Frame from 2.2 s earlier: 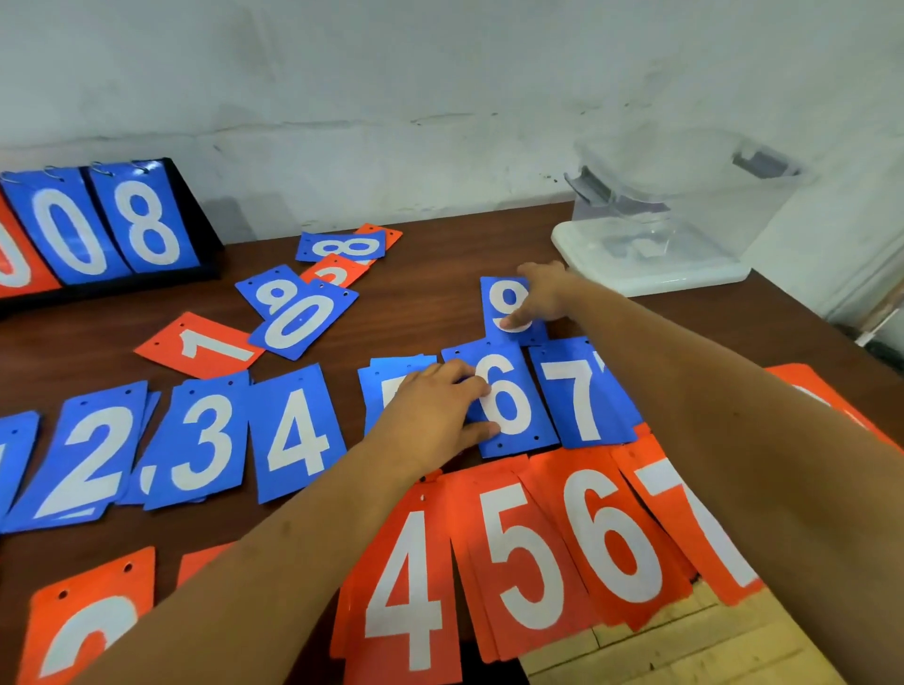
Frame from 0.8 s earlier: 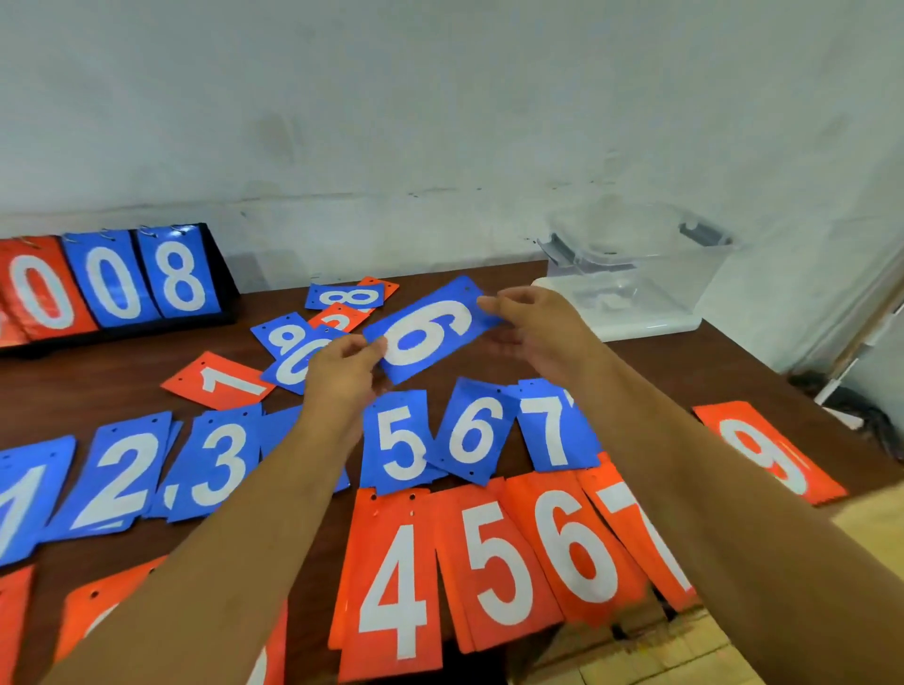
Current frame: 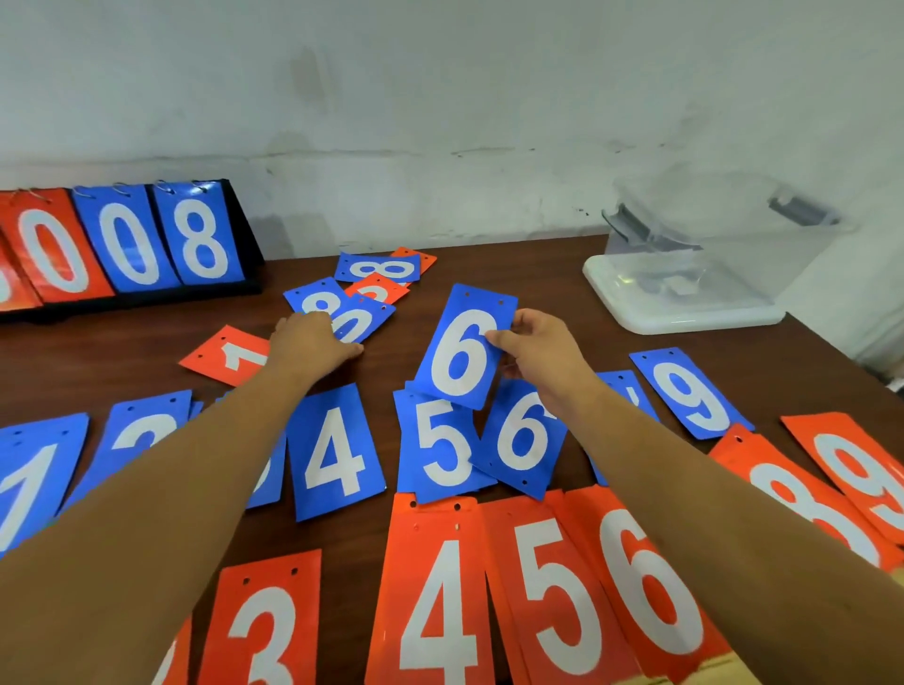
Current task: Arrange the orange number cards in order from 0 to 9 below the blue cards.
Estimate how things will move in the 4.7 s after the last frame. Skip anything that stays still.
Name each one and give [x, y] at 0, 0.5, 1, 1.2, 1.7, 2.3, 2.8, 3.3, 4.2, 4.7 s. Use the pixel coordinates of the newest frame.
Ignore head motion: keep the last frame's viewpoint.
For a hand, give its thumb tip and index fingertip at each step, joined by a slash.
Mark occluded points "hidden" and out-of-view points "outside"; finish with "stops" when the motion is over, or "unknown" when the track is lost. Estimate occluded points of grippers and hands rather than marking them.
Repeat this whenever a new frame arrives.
blue 6 card: [463, 347] [490, 345] [572, 414] [532, 421] [518, 421] stops
blue 0 card: [353, 323] [404, 310] [412, 429] [413, 439] [401, 503] [160, 513] outside outside outside outside
orange 1 card: [230, 356] [230, 356] [230, 356] [230, 356] [230, 356] [230, 356] [230, 356] [194, 361] [122, 349] [181, 366]
left hand: [357, 341]/[324, 332] [352, 301]/[366, 297] [378, 414]/[345, 388] [378, 427]/[356, 408] [373, 455]/[369, 429] [111, 519]/[117, 484] outside outside [110, 322]/[146, 344] [115, 326]/[140, 321]
right hand: [488, 330]/[491, 326] [515, 326]/[514, 333] [600, 382]/[611, 392] [553, 397]/[577, 413] [502, 357]/[514, 384] [248, 483]/[276, 464] outside [204, 366]/[222, 353] [140, 346]/[143, 341] [302, 334]/[354, 314]

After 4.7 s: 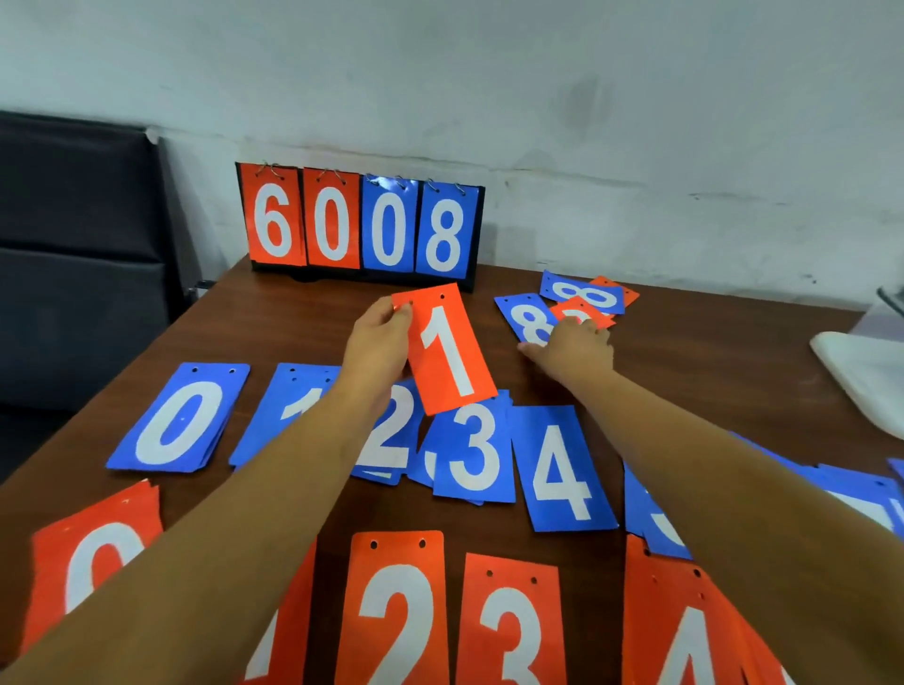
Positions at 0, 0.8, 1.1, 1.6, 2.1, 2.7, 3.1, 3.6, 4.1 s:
orange 1 card: [446, 349] [434, 356] [402, 419] [268, 533] [262, 584] [244, 574] stops
blue 8 card: [530, 321] [526, 326] [532, 359] [371, 552] [450, 565] [583, 538] [862, 533] outside outside
left hand: [404, 301]/[417, 301] [413, 327]/[405, 314] [378, 387]/[365, 369] [288, 531]/[281, 497] [225, 554]/[205, 515] [462, 515]/[457, 517] [784, 562]/[778, 537] outside/[901, 533] [903, 568]/[898, 531]
right hand: [519, 341]/[565, 333] [518, 346]/[543, 327] [542, 411]/[539, 404] [389, 556]/[426, 573] [465, 584]/[491, 590] [632, 553]/[634, 551] outside outside outside

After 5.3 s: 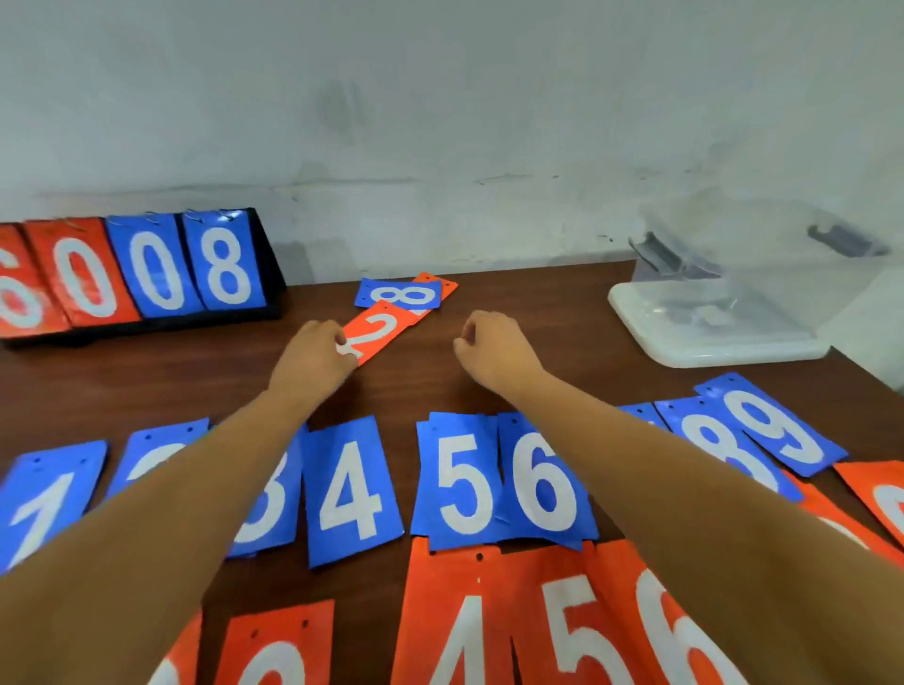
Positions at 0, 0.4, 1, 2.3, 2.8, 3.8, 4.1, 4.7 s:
orange 2 card: [371, 332] [365, 349] [313, 339] [265, 305] [190, 409] [504, 457] [527, 459] [411, 522]
blue 8 card: [400, 294] [394, 295] [400, 358] [345, 407] [418, 387] [727, 432] [721, 437] [721, 437]
left hand: [351, 357]/[342, 342] [356, 378]/[350, 356] [275, 347]/[277, 347] [273, 403]/[268, 388] [185, 470]/[178, 434] [494, 520]/[485, 482] [520, 516]/[505, 477] [375, 618]/[382, 606]
right hand: [460, 337]/[467, 339] [401, 325]/[409, 297] [403, 359]/[425, 345] [344, 406]/[368, 438] [428, 407]/[425, 408] [762, 440]/[776, 441] [754, 438]/[783, 435] [448, 534]/[453, 537]

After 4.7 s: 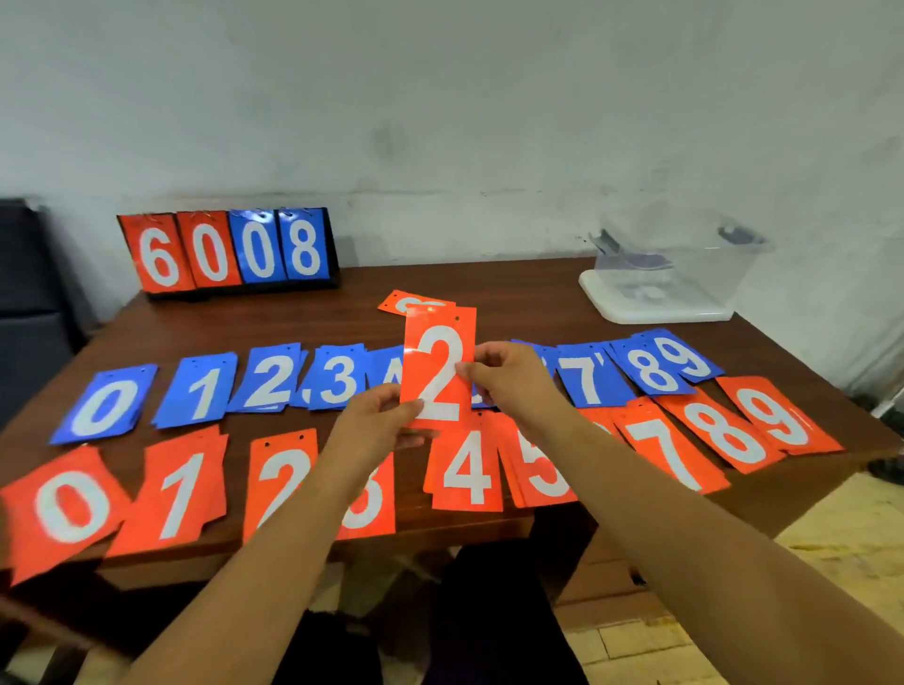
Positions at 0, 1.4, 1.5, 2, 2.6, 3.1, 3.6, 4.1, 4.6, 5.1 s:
orange 2 card: [438, 369] [278, 505] [278, 505] [278, 505] [278, 505] [278, 505] [278, 505] [288, 477] [275, 488] [275, 488]
orange 3 card: [414, 304] [414, 304] [399, 304] [376, 311] [318, 365] [298, 417] [344, 437] [359, 491] [369, 488] [369, 488]
left hand: [421, 402]/[425, 397] [311, 409]/[309, 387] [310, 409]/[309, 389] [304, 393]/[310, 387] [298, 365]/[289, 355] [260, 396]/[272, 388] [301, 416]/[299, 412] [298, 492]/[305, 459] [238, 423]/[244, 419] [91, 408]/[101, 413]
right hand: [459, 364]/[461, 371] [393, 329]/[405, 320] [399, 324]/[411, 307] [386, 313]/[397, 313] [334, 360]/[325, 370] [327, 387]/[330, 380] [360, 412]/[367, 417] [375, 470]/[391, 470] [354, 401]/[374, 396] [256, 350]/[272, 345]

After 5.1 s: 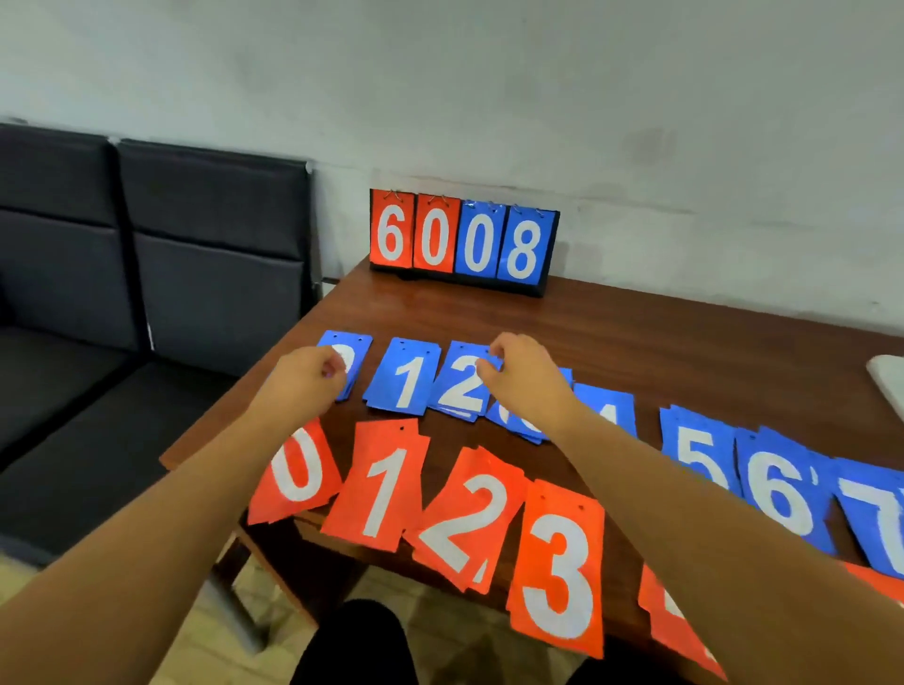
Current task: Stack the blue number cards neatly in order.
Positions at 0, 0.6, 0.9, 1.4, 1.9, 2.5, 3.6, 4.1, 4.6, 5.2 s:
stack of blue number cards: hidden hidden [334, 362] [324, 314] [336, 322] [317, 333] [321, 317] [298, 338] [331, 311] [366, 334]
pile of blue 1 cards: [403, 376] [403, 376] [403, 376] [403, 376] [403, 376] [371, 372] [379, 354] [377, 372] [377, 326] hidden
left hand: [336, 370]/[341, 375] [327, 355]/[300, 347] [330, 368]/[296, 350] [315, 317]/[307, 321] [326, 318]/[322, 320] [314, 333]/[306, 338] [319, 317]/[311, 314] [294, 333]/[282, 338] [326, 308]/[321, 315] [357, 327]/[347, 333]
right hand: [480, 357]/[492, 354] [372, 329]/[380, 326] [345, 343]/[360, 320] [337, 297]/[347, 298] [404, 340]/[418, 341] [359, 364]/[415, 350] [384, 330]/[396, 340] [357, 364]/[409, 358] [391, 301]/[396, 306] [445, 356]/[488, 363]

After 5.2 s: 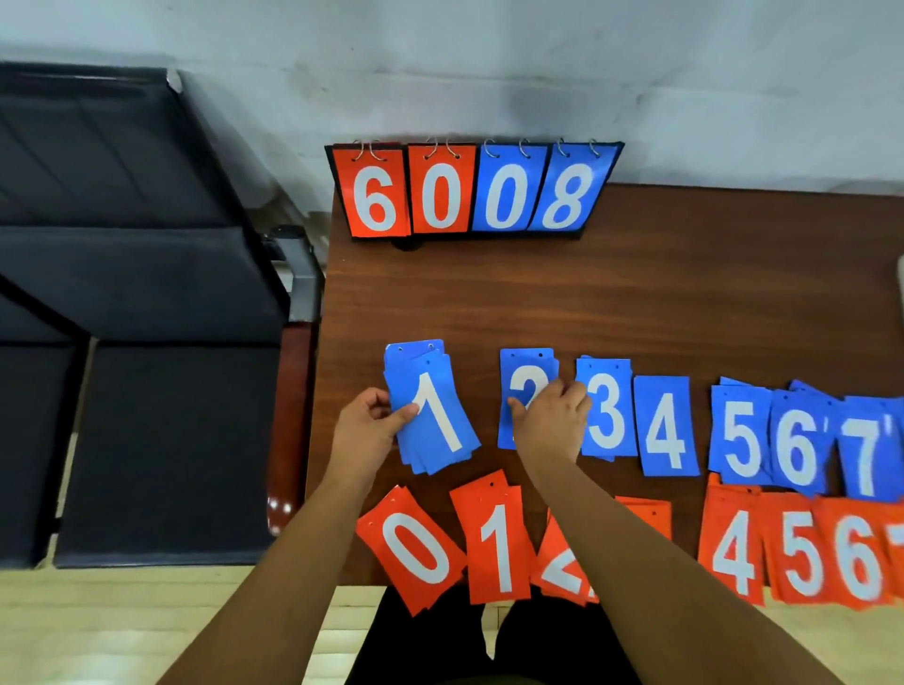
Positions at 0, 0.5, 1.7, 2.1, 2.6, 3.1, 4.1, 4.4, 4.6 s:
stack of blue number cards: [429, 407] [409, 410] [497, 393] [491, 406] [460, 411] [557, 412] [577, 417] [589, 423] [630, 425]
pile of blue 2 cards: [528, 393] [485, 404] hidden hidden hidden hidden hidden hidden hidden
pile of blue 3 cards: [605, 408] [605, 408] [599, 401] [562, 413] [543, 410] hidden hidden hidden hidden
pile of blue 4 cards: [665, 425] [665, 425] [665, 425] [665, 425] [665, 425] [665, 425] [659, 418] [694, 413] [696, 431]
left hand: [417, 406]/[404, 405] [397, 407]/[383, 409] [478, 391]/[468, 388] [473, 404]/[462, 401] [441, 410]/[436, 406] [542, 416]/[537, 405] [563, 411]/[552, 406] [576, 418]/[569, 412] [624, 419]/[611, 410]
right hand: [514, 394]/[558, 385] [500, 390]/[508, 392] [584, 431]/[590, 401] [557, 404]/[608, 394] [567, 398]/[572, 387] [586, 398]/[594, 377] [656, 430]/[687, 406] [708, 400]/[709, 393] [712, 411]/[710, 406]

